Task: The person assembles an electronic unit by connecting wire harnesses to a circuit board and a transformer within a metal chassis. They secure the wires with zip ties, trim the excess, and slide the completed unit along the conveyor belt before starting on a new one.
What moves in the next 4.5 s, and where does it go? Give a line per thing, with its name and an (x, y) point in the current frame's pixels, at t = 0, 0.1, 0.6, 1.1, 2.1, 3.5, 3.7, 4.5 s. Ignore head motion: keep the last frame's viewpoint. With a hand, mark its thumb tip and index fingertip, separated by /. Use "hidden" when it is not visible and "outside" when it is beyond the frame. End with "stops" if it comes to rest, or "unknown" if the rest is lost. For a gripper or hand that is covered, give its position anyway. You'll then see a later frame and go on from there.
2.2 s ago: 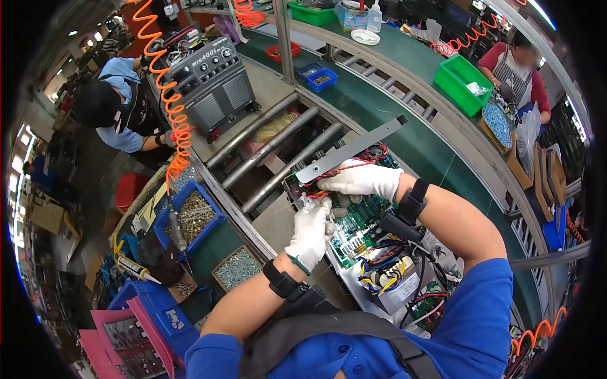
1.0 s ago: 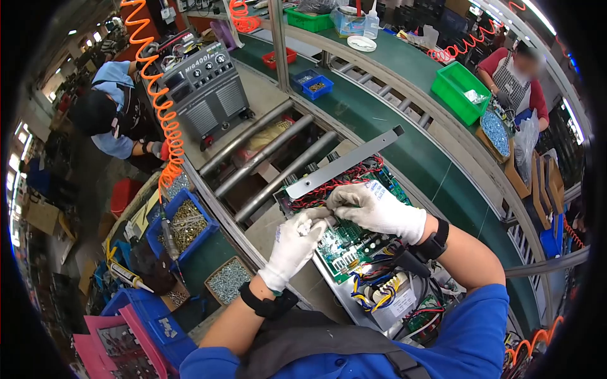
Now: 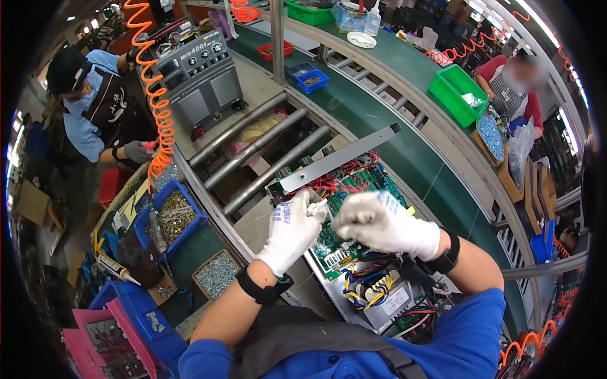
red and black wire harness: (330, 183) (330, 183) (328, 176) (340, 172) (330, 210) (336, 180) (327, 177) (336, 178)
white zip tie: (321, 204) (318, 210) (324, 207) (319, 196) hidden hidden (282, 189) (282, 189)
white zip tie: hidden hidden hidden hidden hidden (319, 191) (306, 193) (338, 190)
left hand: (320, 210)/(314, 205) (314, 214)/(307, 208) (315, 211)/(308, 189) (316, 214)/(317, 192) (344, 331)/(356, 328) (330, 223)/(332, 219) (323, 233)/(322, 230) (339, 209)/(338, 209)
right hand: (344, 230)/(339, 225) (348, 236)/(341, 232) (329, 201)/(329, 192) (332, 196)/(324, 205) (348, 339)/(332, 323) (349, 191)/(349, 187) (335, 191)/(337, 189) (364, 213)/(360, 202)

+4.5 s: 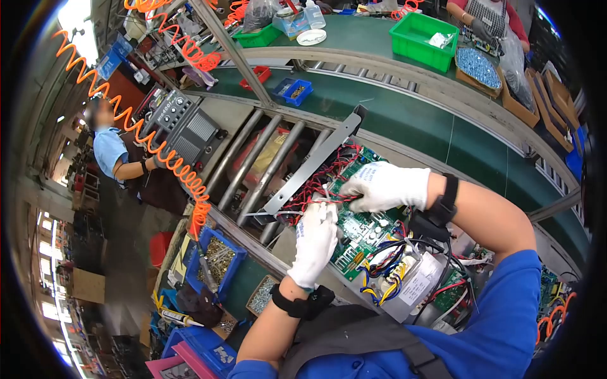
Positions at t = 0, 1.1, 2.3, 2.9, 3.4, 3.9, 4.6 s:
white zip tie: (325, 194) (317, 210) (317, 197) (314, 200) (323, 187) (330, 187) (333, 192)
left hand: (332, 211)/(333, 212) (319, 222)/(316, 206) (328, 196)/(328, 201) (329, 201)/(329, 205) (326, 194)/(327, 195) (333, 200)/(333, 195) (339, 206)/(339, 201)
right hand: (352, 209)/(350, 198) (343, 181)/(343, 184) (329, 179)/(333, 173) (322, 183)/(325, 184) (334, 179)/(337, 181) (345, 187)/(339, 183) (341, 191)/(341, 187)

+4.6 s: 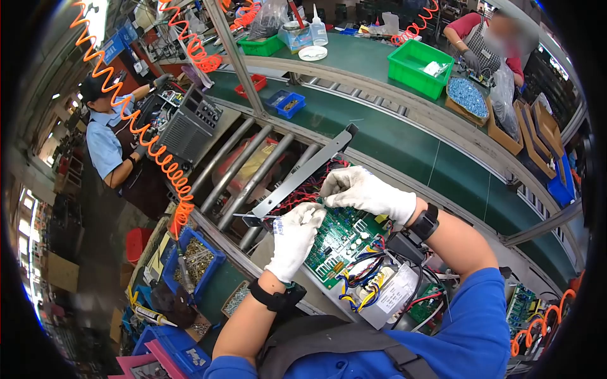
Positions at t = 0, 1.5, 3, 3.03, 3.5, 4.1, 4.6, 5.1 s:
red and black wire harness: (306, 191) (297, 206) (335, 177) (335, 177) (335, 173) (331, 181) (331, 174) (331, 171)
white zip tie: (321, 201) (314, 170) stops
left hand: (324, 216)/(324, 211) (329, 274)/(336, 277) (326, 187)/(327, 183) (330, 185)/(331, 183) (336, 174)/(337, 182) (325, 193)/(324, 183) (326, 180)/(323, 187) (330, 189)/(327, 182)
right hand: (328, 201)/(328, 197) (328, 273)/(321, 265) (348, 169)/(348, 166) (348, 166)/(348, 163) (349, 169)/(345, 163) (343, 174)/(341, 167) (341, 182)/(339, 175) (342, 178)/(340, 169)

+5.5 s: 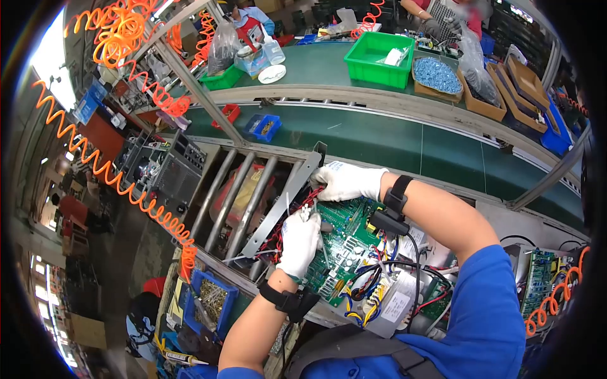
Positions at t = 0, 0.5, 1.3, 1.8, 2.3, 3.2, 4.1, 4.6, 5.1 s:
metal welder chassis with circuit board and transformer: (365, 261) (365, 261) (365, 261) (365, 261) (365, 261) (365, 261) (366, 276) (378, 274) (382, 289)
red and black wire harness: (303, 204) (300, 206) (306, 193) (305, 198) (305, 198) (306, 198) (288, 227) stops
white zip tie: (321, 237) (311, 208) (315, 196) (327, 195) (328, 195) (324, 178) (318, 204) (321, 189) (321, 189)
left hand: (318, 216)/(322, 223) (320, 207)/(324, 207) (318, 202)/(319, 199) (326, 208)/(327, 209) (326, 212)/(327, 205) (323, 197)/(315, 186) (243, 269)/(237, 265) (283, 268)/(273, 245) (246, 264)/(234, 248)
right hand: (322, 198)/(319, 191) (313, 187)/(326, 195) (328, 194)/(322, 195) (328, 185)/(321, 185) (327, 187)/(323, 187) (326, 159)/(324, 169) (315, 243)/(323, 229) unknown

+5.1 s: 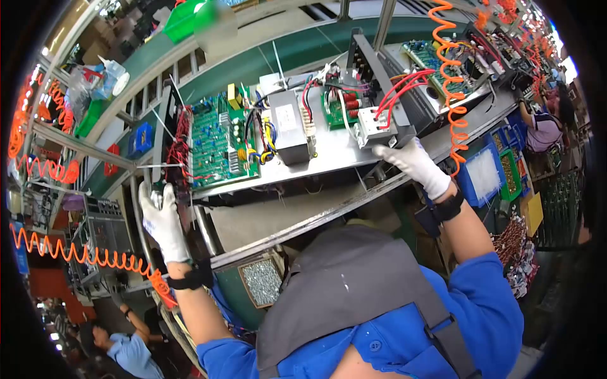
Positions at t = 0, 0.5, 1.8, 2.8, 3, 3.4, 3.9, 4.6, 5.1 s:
metal welder chassis with circuit board and transformer: (280, 133) (276, 127) (228, 150) stops
metal welder chassis with circuit board and transformer: (455, 71) (455, 71) (455, 71) (453, 75) (452, 73) (432, 77) (410, 87) (402, 96) (402, 96)
orange coiled air hose: (452, 85) (452, 85) (452, 85) (452, 85) (456, 42) (495, 49) (494, 97) (470, 114) (470, 114)
left hand: (161, 187)/(147, 185) (164, 193)/(163, 197) (359, 152)/(362, 159) (414, 126)/(406, 112) (411, 127)/(403, 113) (384, 140)/(366, 119) (346, 151)/(339, 149) (363, 155)/(352, 155) (373, 162)/(370, 164)
right hand: (377, 152)/(378, 139) (375, 143)/(376, 144) (367, 177)/(346, 161) (464, 129)/(472, 111) (445, 125)/(445, 110) (493, 141)/(494, 140) (492, 112)/(489, 111) (453, 169)/(451, 167) (416, 170)/(413, 170)

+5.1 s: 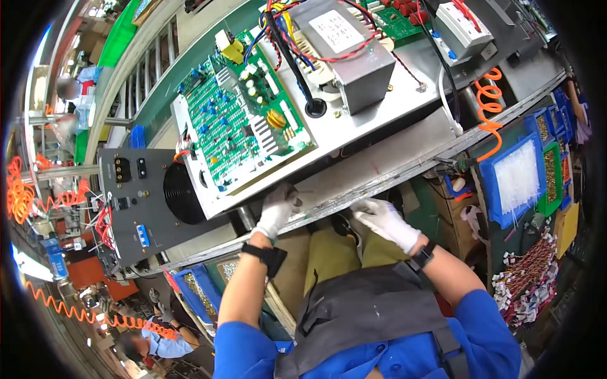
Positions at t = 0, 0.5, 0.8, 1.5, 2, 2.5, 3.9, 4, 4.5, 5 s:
left hand: (294, 193)/(295, 193) (304, 197)/(304, 196) (289, 186)/(284, 187) (291, 182)/(285, 181) (293, 184)/(287, 175) (367, 170)/(372, 172) (325, 198)/(320, 194) (302, 189)/(295, 186) (291, 185)/(288, 183) (291, 186)/(287, 181)
right hand: (357, 213)/(357, 208) (311, 194)/(310, 194) (351, 179)/(353, 165) (356, 182)/(355, 163) (362, 174)/(363, 159) (388, 170)/(384, 173) (350, 189)/(352, 192) (375, 179)/(373, 177) (396, 129)/(396, 120) (390, 130)/(393, 121)

